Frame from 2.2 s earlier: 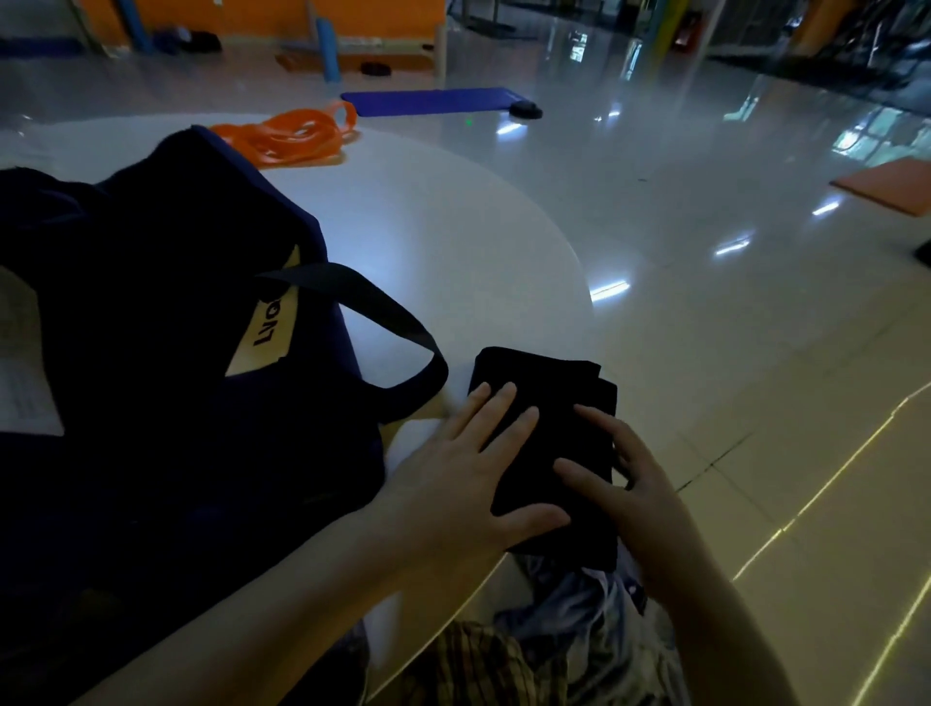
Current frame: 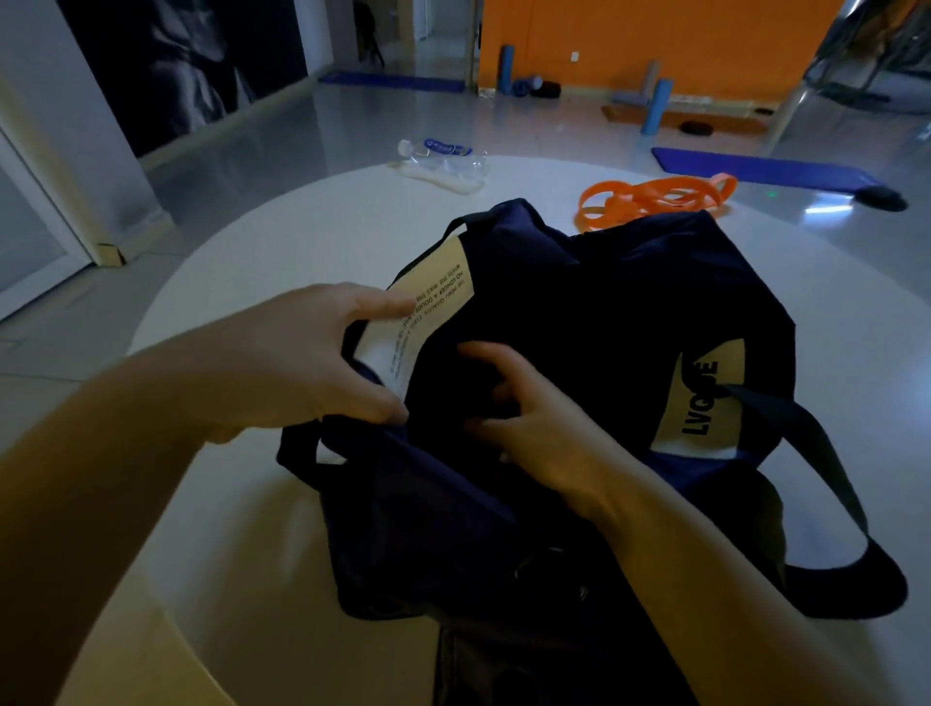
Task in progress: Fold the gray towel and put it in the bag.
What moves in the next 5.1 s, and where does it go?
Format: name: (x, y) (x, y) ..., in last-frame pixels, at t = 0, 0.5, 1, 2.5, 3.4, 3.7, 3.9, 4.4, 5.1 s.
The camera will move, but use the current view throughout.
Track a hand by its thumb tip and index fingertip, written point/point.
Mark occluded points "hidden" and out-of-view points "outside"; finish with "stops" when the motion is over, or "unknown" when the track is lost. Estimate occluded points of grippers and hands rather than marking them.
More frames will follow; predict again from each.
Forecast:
navy duffel bag: (553, 422) (576, 442) (561, 419) (612, 433) (605, 446) (614, 444) (619, 446) (599, 457) (599, 447)
left hand: (413, 408)/(429, 290) (514, 452)/(490, 349) (477, 374)/(463, 342) (677, 562)/(703, 433) (696, 429)/(713, 390) (715, 535)/(693, 429) (727, 529)/(695, 420) (698, 503)/(695, 401) (412, 412)/(450, 301)
right hand: (454, 422)/(452, 334) (662, 419)/(704, 311) (434, 443)/(463, 296) (860, 525)/(904, 417) (811, 522)/(869, 417) (921, 515)/outside outside (757, 497)/(798, 418) (521, 472)/(490, 387)

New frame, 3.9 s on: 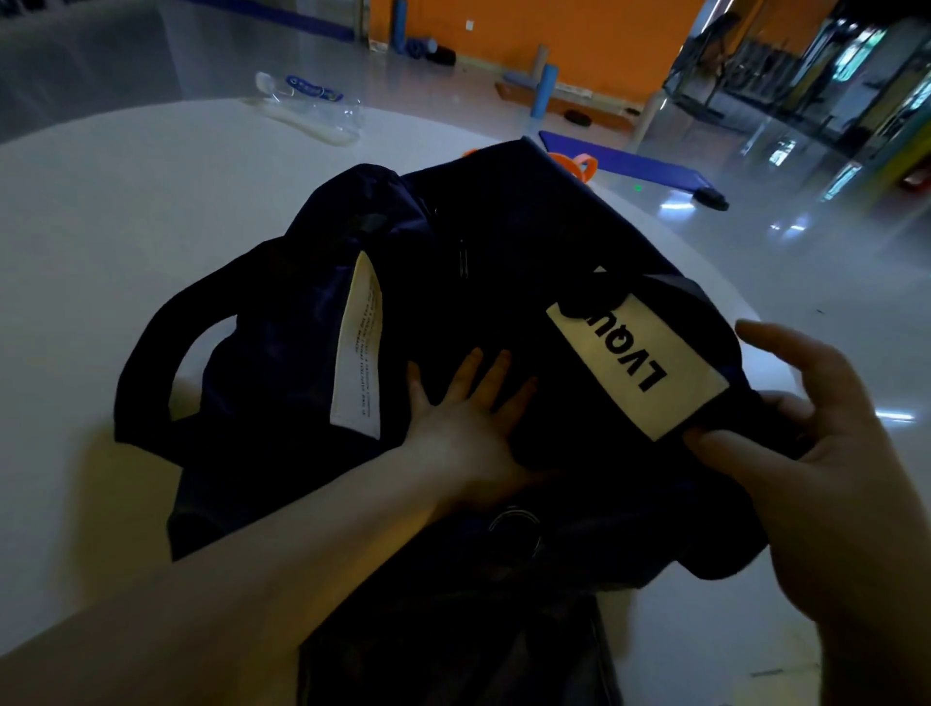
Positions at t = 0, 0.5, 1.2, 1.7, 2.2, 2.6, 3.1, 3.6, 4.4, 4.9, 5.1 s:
navy duffel bag: (458, 393) (443, 407) (438, 390) (413, 348) (388, 369) (385, 400) (85, 254) (109, 165) (145, 164) (134, 218) (134, 218)
left hand: (555, 463)/(536, 370) (529, 441)/(533, 350) (229, 364)/(275, 240) (196, 401)/(209, 267) (235, 453)/(241, 278) (309, 460)/(285, 315) (36, 342)/(46, 275) (56, 213)/(47, 173) (66, 233)/(73, 210) (409, 505)/(403, 475) outside/(628, 671)
right hand: (677, 434)/(741, 324) (573, 431)/(608, 361) (357, 423)/(328, 338) (319, 452)/(275, 360) (340, 428)/(313, 359) (475, 504)/(500, 392) (214, 348)/(252, 274) (180, 221)/(214, 178) (274, 351)/(295, 293) (427, 519)/(426, 463) (623, 682)/(610, 613)

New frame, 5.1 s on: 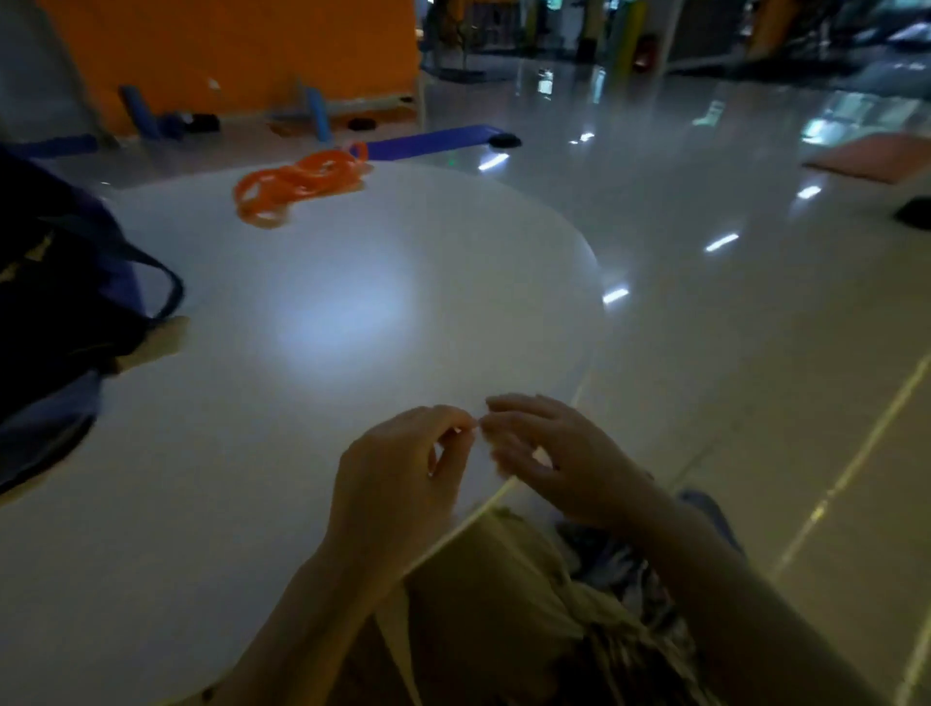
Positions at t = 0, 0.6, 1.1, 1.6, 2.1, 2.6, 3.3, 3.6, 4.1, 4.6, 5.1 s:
bundle of gray towels: (626, 575) (626, 575) (626, 575) (626, 575) (653, 584) (662, 561) (779, 493) (760, 381) (461, 30) (298, 311) (295, 322)
left hand: (479, 431)/(477, 430) (686, 533)/(687, 524) (675, 516)/(667, 509) (652, 523)/(643, 496) (646, 557)/(642, 547) (656, 541)/(659, 528) (776, 420)/(776, 395) (766, 277)/(758, 247) outside (219, 177)/(199, 155) (276, 220)/(271, 204)
right hand: (489, 446)/(477, 421) (785, 585)/(792, 586) (724, 653)/(744, 658) (673, 573)/(716, 585) (673, 585)/(691, 585) (702, 593)/(713, 572) (862, 457)/(890, 426) (860, 293)/(892, 242) outside (303, 158)/(333, 112) (356, 253)/(366, 216)

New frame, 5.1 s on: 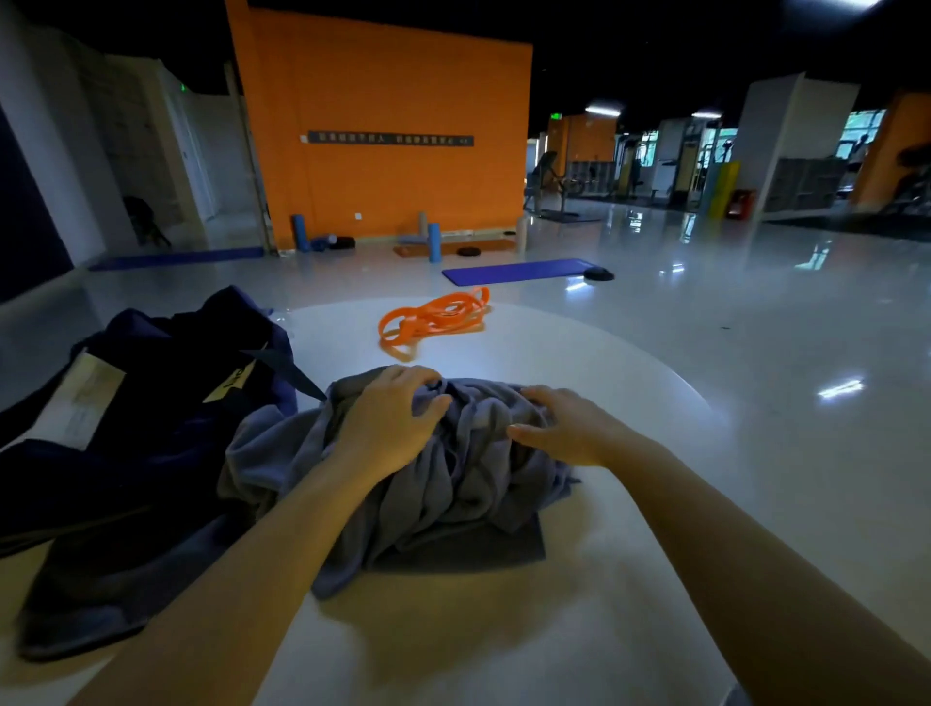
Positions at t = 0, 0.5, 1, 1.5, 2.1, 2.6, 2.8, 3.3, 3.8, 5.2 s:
bundle of gray towels: (422, 466) (403, 455) stops
gray shaker bottle: hidden hidden hidden outside outside outside outside outside (777, 312) (485, 311)
black shaker bottle: outside outside outside outside outside outside outside outside (880, 379) (527, 307)
left hand: (444, 393)/(439, 375) (806, 480)/(796, 484) (819, 686)/(809, 691) outside outside outside outside outside (785, 341)/(714, 284) (493, 342)/(461, 324)
right hand: (505, 427)/(513, 387) (828, 493)/(827, 459) outside outside outside outside outside outside (820, 395)/(870, 371) (528, 352)/(525, 343)

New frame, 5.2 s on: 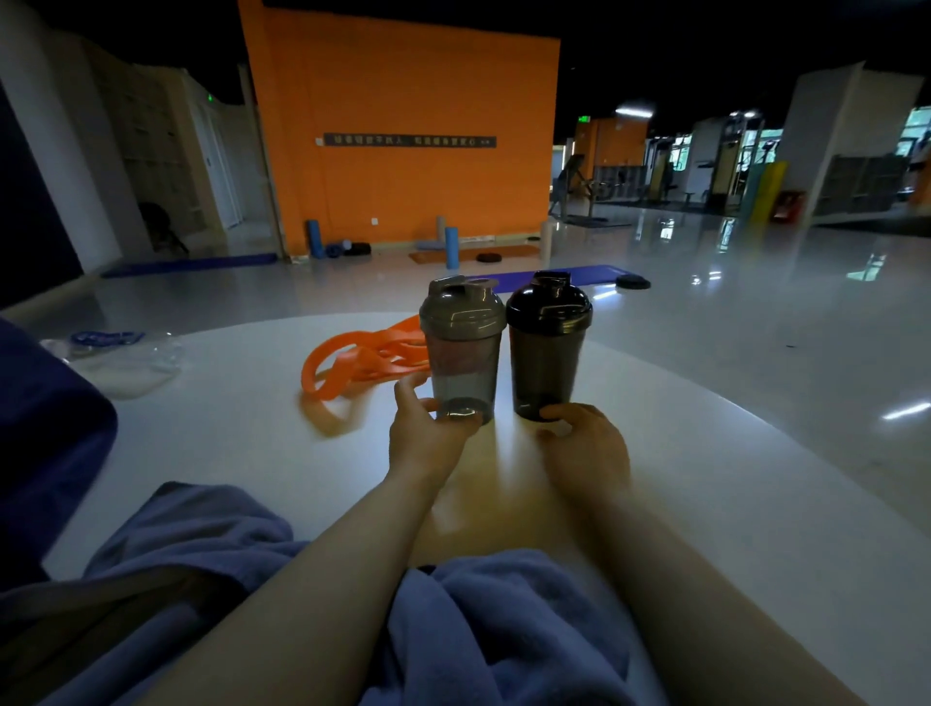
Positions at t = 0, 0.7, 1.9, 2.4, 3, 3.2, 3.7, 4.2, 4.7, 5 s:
bundle of gray towels: (364, 619) (364, 619) (364, 619) (364, 619) (364, 619) (364, 619) (364, 619) (364, 619) (364, 619) (242, 662)
left hand: (482, 407)/(425, 370) outside outside outside outside outside unknown
right hand: (549, 424)/(543, 405) outside outside outside outside outside unknown

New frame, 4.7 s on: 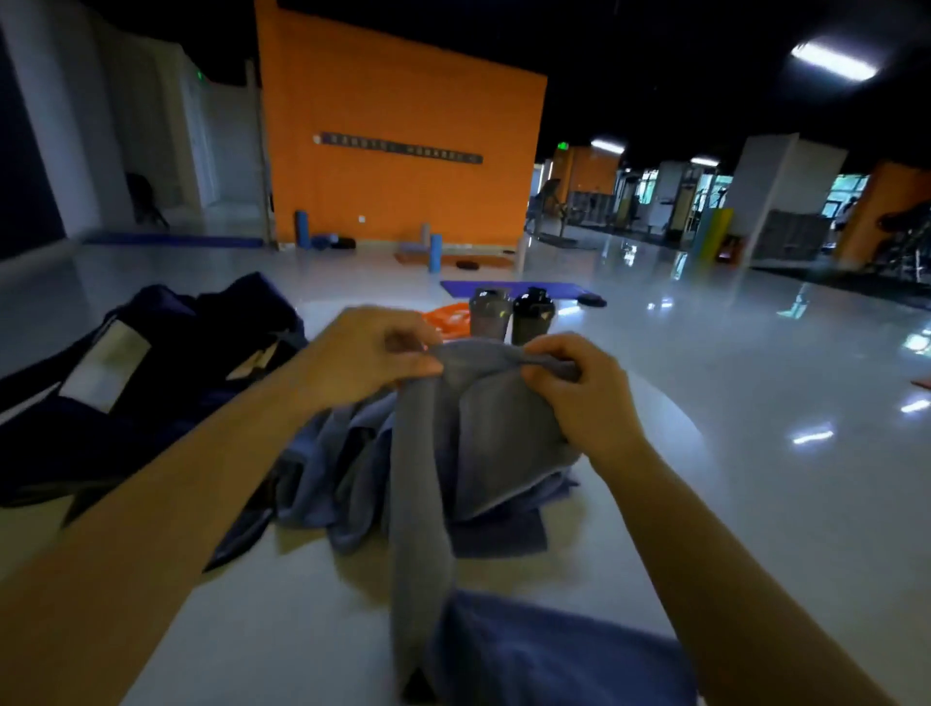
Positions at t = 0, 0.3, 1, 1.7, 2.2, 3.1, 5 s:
bundle of gray towels: (356, 466) (415, 442) (405, 397) (428, 375) stops
gray towel: (465, 495) (429, 590) (450, 489) (460, 520) (453, 526) (441, 503) (509, 535)
left hand: (436, 370)/(440, 355) (427, 472)/(422, 427) (441, 390)/(425, 372) (434, 440)/(441, 438) (428, 453)/(427, 441) (471, 380)/(479, 363) (368, 487)/(367, 476)
right hand: (528, 368)/(521, 353) (480, 461)/(501, 418) (473, 378)/(484, 360) (527, 437)/(528, 433) (520, 427)/(510, 417) (519, 378)/(517, 382) (587, 497)/(599, 500)

